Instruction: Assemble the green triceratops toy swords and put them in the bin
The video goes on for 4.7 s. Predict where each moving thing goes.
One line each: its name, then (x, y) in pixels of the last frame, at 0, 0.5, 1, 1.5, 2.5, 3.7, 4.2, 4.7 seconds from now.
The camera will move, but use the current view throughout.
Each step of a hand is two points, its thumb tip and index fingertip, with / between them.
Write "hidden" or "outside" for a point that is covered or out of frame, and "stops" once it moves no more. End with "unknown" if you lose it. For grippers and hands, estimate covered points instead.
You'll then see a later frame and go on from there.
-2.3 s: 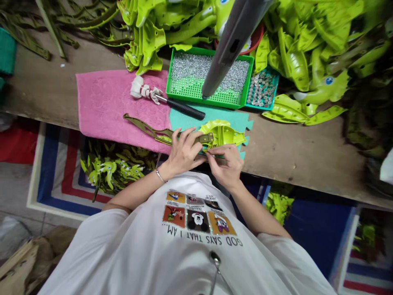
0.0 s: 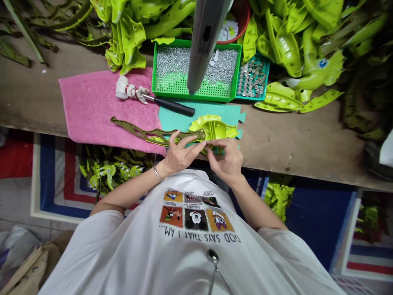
left hand: (195, 151)/(207, 146) (194, 153)/(207, 151) (195, 156)/(205, 155) (198, 160)/(205, 155) (198, 162)/(206, 157) (199, 160)/(208, 151) stops
right hand: (210, 149)/(212, 147) (218, 150)/(215, 148) (210, 155)/(207, 155) (217, 154)/(219, 152) (214, 151)/(223, 154) (213, 150)/(222, 150) (212, 151)/(220, 151) (211, 151)/(218, 151)

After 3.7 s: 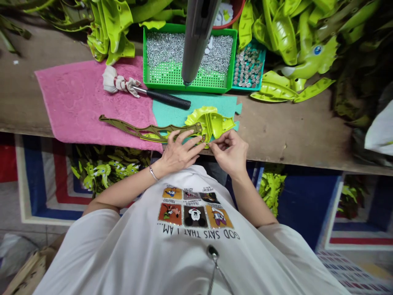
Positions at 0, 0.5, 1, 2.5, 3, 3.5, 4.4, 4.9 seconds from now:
lime green triceratops shell half with blue eye: hidden hidden hidden hidden hidden (291, 53) (233, 124) (249, 122)
left hand: (196, 155)/(205, 145) (196, 154)/(204, 146) (198, 153)/(204, 145) (206, 154)/(206, 142) (206, 155)/(206, 142) (202, 155)/(207, 143) stops
right hand: (210, 144)/(220, 144) (210, 145)/(217, 145) (209, 145)/(215, 144) outside unknown

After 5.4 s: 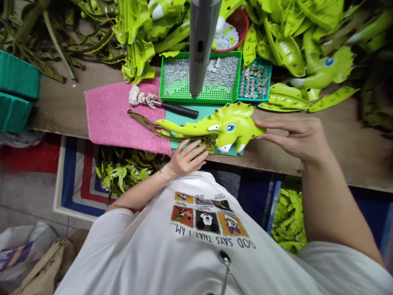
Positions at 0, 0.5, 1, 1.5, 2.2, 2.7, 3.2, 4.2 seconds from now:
long olive openwork blade strip: (150, 126) (150, 126) (150, 126) (150, 126) (148, 117) (132, 117) (140, 117) (153, 117)
lime green triceratops shell half with blue eye: (228, 128) (214, 132) (214, 132) (215, 132) (220, 124) (213, 121) (224, 118) (219, 134)
left hand: (202, 162)/(207, 156) (192, 142)/(191, 130) (192, 140)/(190, 129) (193, 140)/(193, 129) (191, 131)/(199, 120) (182, 128)/(180, 111) (160, 124)/(164, 116) (205, 138)/(213, 112)
right hand: (257, 137)/(255, 126) (239, 137)/(234, 130) (238, 138)/(234, 131) (238, 140)/(235, 131) (241, 121)/(240, 121) (224, 134)/(220, 124) (167, 122)/(165, 119) (243, 134)/(240, 136)

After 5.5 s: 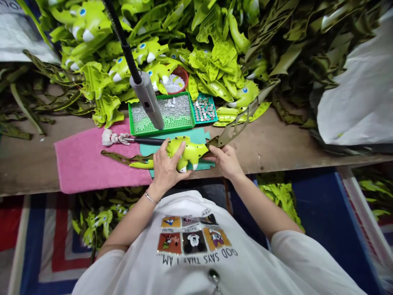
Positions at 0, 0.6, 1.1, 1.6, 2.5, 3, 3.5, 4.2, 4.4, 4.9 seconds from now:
long olive openwork blade strip: (123, 159) (123, 159) (123, 159) (89, 132) (99, 148) (94, 141) (85, 144) (75, 142) (75, 137) (104, 147)
lime green triceratops shell half with blue eye: (184, 152) (187, 157) (185, 161) (175, 158) (153, 166) (163, 161) (158, 162) (152, 166) (149, 166) (151, 162)
long olive openwork blade strip: (238, 125) (249, 129) (245, 136) (247, 147) (216, 157) (209, 160) (221, 148) (224, 155) (229, 156) (202, 162)
short olive handle cover: hidden hidden hidden hidden (286, 111) (225, 144) (190, 164) (181, 170) (179, 172) (186, 166)
left hand: (188, 168)/(183, 144) (189, 170)/(187, 149) (187, 173)/(188, 152) unknown
right hand: (207, 145)/(206, 145) (213, 150)/(206, 146) (203, 159)/(205, 153) (197, 163)/(200, 156) (288, 123)/(292, 103) (218, 150)/(220, 130) (185, 174)/(182, 156) (181, 177)/(173, 166) (180, 179)/(174, 167) (205, 141)/(200, 137)

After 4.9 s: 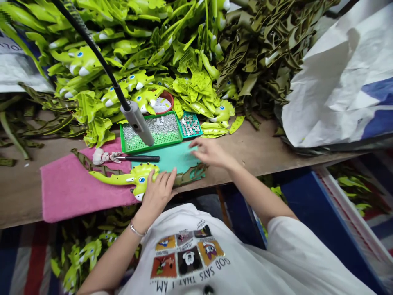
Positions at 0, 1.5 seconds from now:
right hand: (192, 154)/(188, 151) (229, 136)/(231, 131)

